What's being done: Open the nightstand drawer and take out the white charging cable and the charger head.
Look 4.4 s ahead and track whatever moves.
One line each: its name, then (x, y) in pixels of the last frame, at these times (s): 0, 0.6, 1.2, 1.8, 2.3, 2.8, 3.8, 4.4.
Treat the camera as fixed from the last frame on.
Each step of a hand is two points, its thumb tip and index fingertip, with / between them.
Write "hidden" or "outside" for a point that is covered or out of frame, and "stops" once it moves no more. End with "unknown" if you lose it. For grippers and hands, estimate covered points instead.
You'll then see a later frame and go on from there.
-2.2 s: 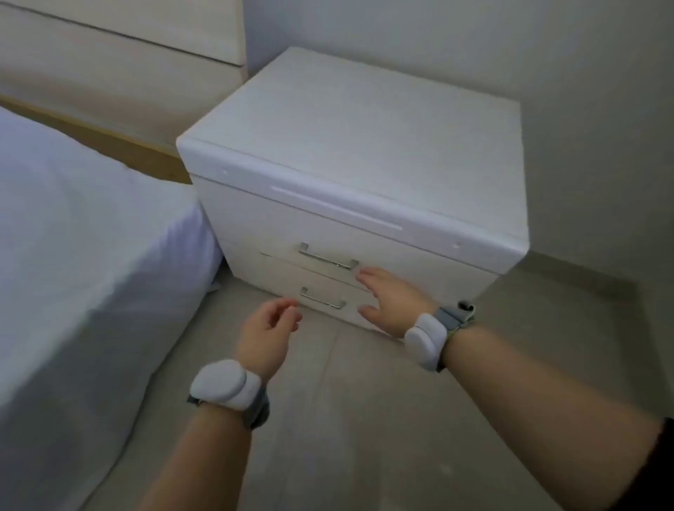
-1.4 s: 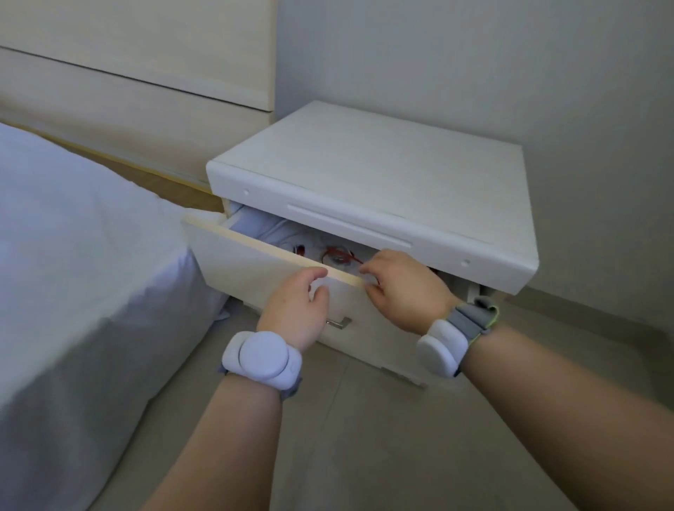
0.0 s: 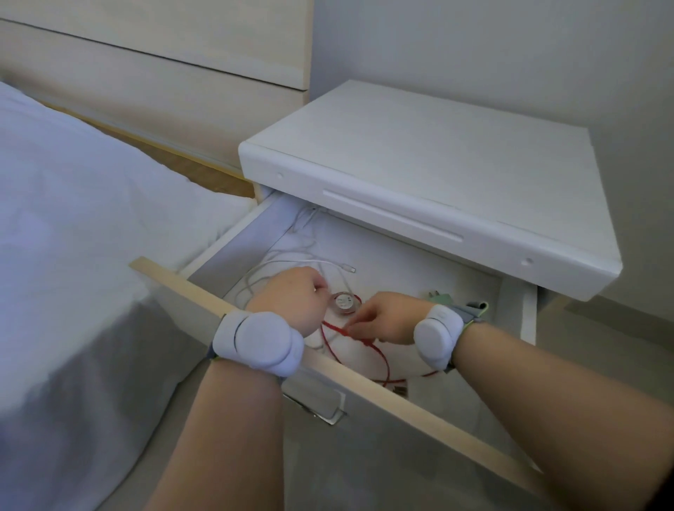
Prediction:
white charging cable: (290, 269) (309, 220) (407, 161) (344, 239) (341, 258) (349, 271) (350, 263) (337, 252)
red charging cable with green plug: (356, 337) (441, 341) (441, 341) (441, 341) (398, 332) (402, 340) (445, 319) (409, 348)
left hand: (322, 285)/(322, 303) (302, 263)/(296, 243) (386, 232)/(377, 213) (338, 259)/(355, 259) (309, 264)/(328, 265) (316, 276)/(329, 277) (317, 264)/(320, 269) (297, 238)/(303, 245)
right hand: (348, 329)/(348, 335) (329, 209)/(313, 215) (478, 170)/(451, 182) (423, 281)/(400, 259) (410, 301)/(402, 303) (387, 330)/(409, 323) (491, 212)/(492, 243) (399, 308)/(391, 307)

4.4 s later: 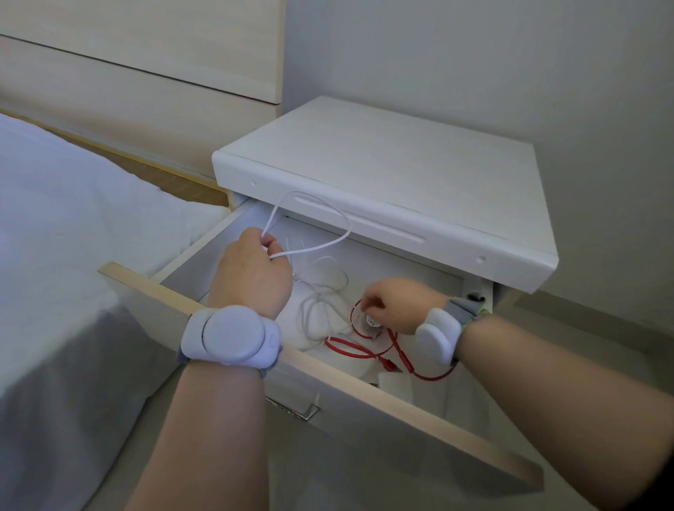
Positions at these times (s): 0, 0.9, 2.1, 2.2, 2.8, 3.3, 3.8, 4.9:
white charging cable: (305, 253) (301, 255) (326, 267) (326, 268) (306, 251) (297, 258) (306, 234) (318, 246)
red charging cable with green plug: (374, 339) (383, 316) (382, 314) (379, 315) (369, 330) (397, 310) (399, 330) (399, 330)
left hand: (267, 240)/(273, 247) (258, 246)/(262, 259) (310, 252)/(314, 262) (308, 253)/(309, 263) (282, 248)/(282, 257) (266, 254)/(274, 257) (289, 235)/(292, 231) (313, 238)/(292, 229)
right hand: (367, 306)/(360, 307) (365, 275)/(371, 278) (355, 261)/(354, 265) (359, 260)/(346, 270) (332, 331)/(345, 332) (446, 225)/(452, 251) (326, 296)/(342, 225) (341, 229)/(335, 240)

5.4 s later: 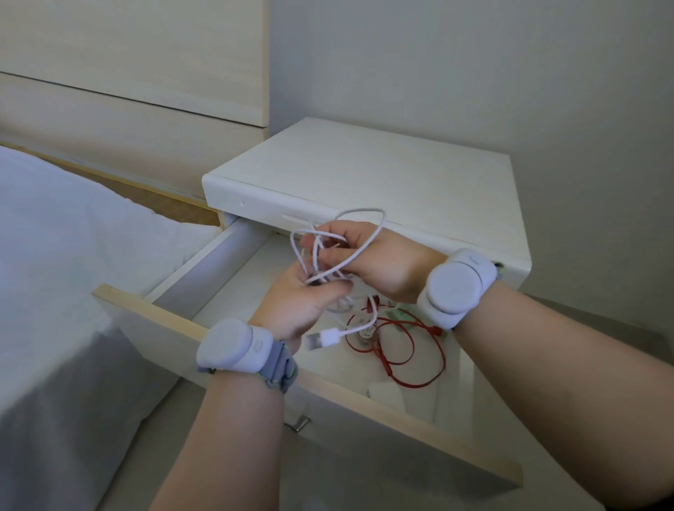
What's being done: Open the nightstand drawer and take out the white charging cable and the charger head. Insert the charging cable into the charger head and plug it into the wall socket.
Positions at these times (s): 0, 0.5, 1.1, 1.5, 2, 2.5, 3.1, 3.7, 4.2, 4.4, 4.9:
white charging cable: (335, 263) (300, 253) (346, 230) (537, 252) outside (665, 488) outside (637, 429) (649, 424) (640, 428) (655, 486)
white charger head: (385, 396) (385, 396) (410, 333) (574, 351) outside outside outside outside outside outside outside
left hand: (354, 280)/(350, 272) (291, 253)/(292, 274) (338, 224)/(345, 241) (523, 241)/(528, 271) outside/(652, 380) (617, 404)/(597, 422) outside (663, 401)/(650, 414) (639, 394)/(659, 416) (641, 394)/(648, 410) outside/(673, 451)
right hand: (314, 259)/(306, 256) (374, 376)/(357, 362) (408, 344)/(394, 312) (568, 358)/(540, 326) outside outside outside outside outside outside outside

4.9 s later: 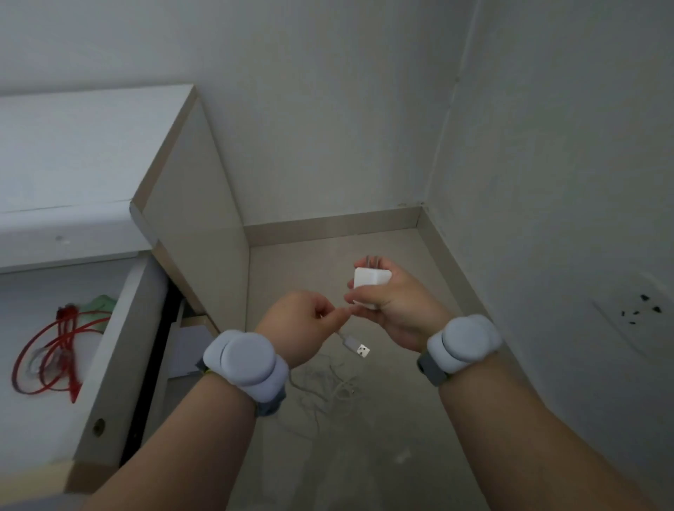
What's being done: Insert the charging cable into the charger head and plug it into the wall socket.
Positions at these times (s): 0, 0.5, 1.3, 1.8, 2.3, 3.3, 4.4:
white charging cable: (321, 363) (325, 358) (330, 362) (330, 363) (334, 359) (346, 376) (458, 304)
white charger head: (370, 283) (375, 277) (374, 279) (380, 277) (379, 283) (382, 291) (497, 273)
left hand: (348, 300)/(335, 322) (338, 278)/(336, 293) (337, 281)/(340, 297) (345, 283)/(349, 293) (352, 284)/(354, 280) (359, 306)/(369, 297) (473, 305)/(470, 305)
right hand: (346, 292)/(352, 267) (375, 257)/(370, 267) (372, 264)/(365, 270) (377, 263)/(371, 268) (383, 256)/(372, 269) (382, 254)/(370, 276) (475, 280)/(499, 261)

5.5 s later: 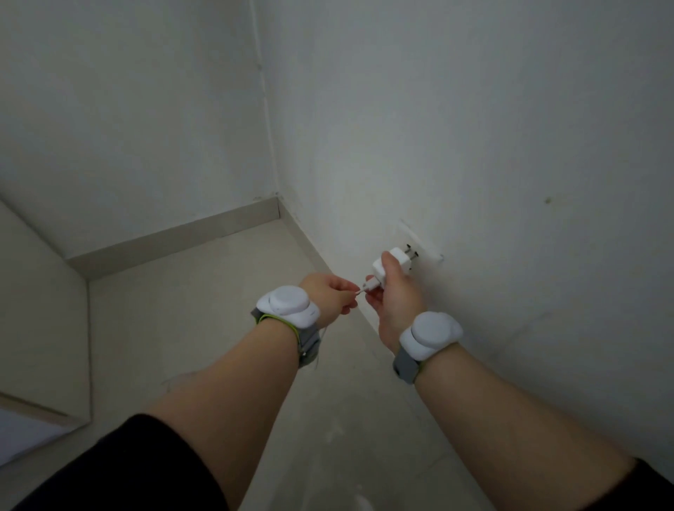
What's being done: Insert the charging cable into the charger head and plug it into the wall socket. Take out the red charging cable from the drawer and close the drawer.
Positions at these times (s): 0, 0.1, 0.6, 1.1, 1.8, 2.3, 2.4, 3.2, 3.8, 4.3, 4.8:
white charging cable: (353, 297) (354, 298) (361, 278) (323, 336) (203, 395) (280, 364) (307, 352) (319, 351) (347, 337) hidden hidden
white charger head: (391, 264) (392, 264) (400, 253) (402, 254) hidden hidden hidden hidden hidden hidden hidden
left hand: (351, 292)/(356, 291) (353, 290)/(358, 290) (351, 276)/(357, 274) (233, 382)/(239, 342) (162, 472)/(162, 423) (252, 445)/(253, 398) (275, 426)/(278, 384) (231, 462)/(241, 400) (238, 435)/(251, 377) (86, 397)/(89, 360) outside
right hand: (381, 255)/(372, 267) (386, 253)/(373, 266) (397, 239)/(378, 256) (284, 383)/(286, 386) (194, 463)/(173, 435) (292, 409)/(281, 385) (316, 396)/(307, 375) (279, 415)/(258, 391) (303, 355)/(302, 348) (102, 346)/(96, 340) outside

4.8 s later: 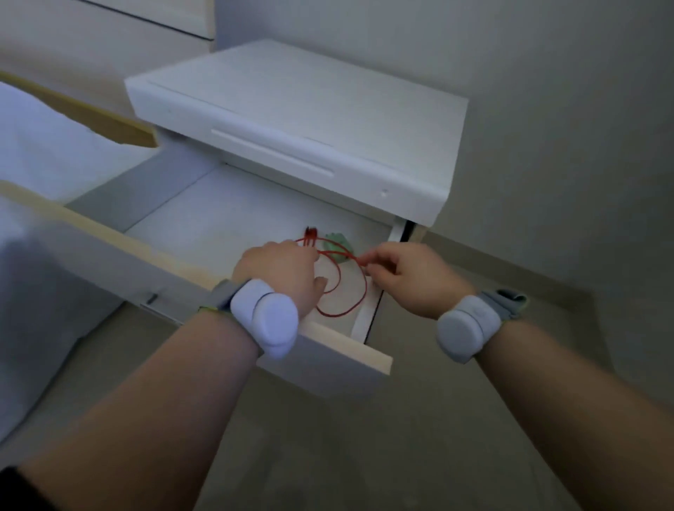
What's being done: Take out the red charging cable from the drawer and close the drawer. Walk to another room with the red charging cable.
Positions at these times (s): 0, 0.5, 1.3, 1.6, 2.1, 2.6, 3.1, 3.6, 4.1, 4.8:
white nightstand top drawer: (195, 269) (195, 269) (195, 269) (195, 269) (195, 269) (210, 266) (243, 196) stops
red charging cable with green plug: (329, 266) (317, 275) (285, 225) (297, 230) (279, 198) (259, 185) (285, 197) (272, 218) outside hidden
left hand: (330, 272)/(317, 262) (253, 252)/(263, 238) (305, 173)/(307, 190) (323, 185)/(331, 193) (285, 157)/(284, 172) (250, 132)/(256, 144) (287, 151)/(293, 165) (272, 181)/(280, 174) outside unknown
right hand: (369, 263)/(355, 258) (291, 278)/(307, 227) (266, 225)/(274, 172) (265, 244)/(308, 155) (278, 256)/(344, 182) (306, 293)/(323, 198) (365, 215)/(384, 146) (385, 199)/(385, 158) outside unknown

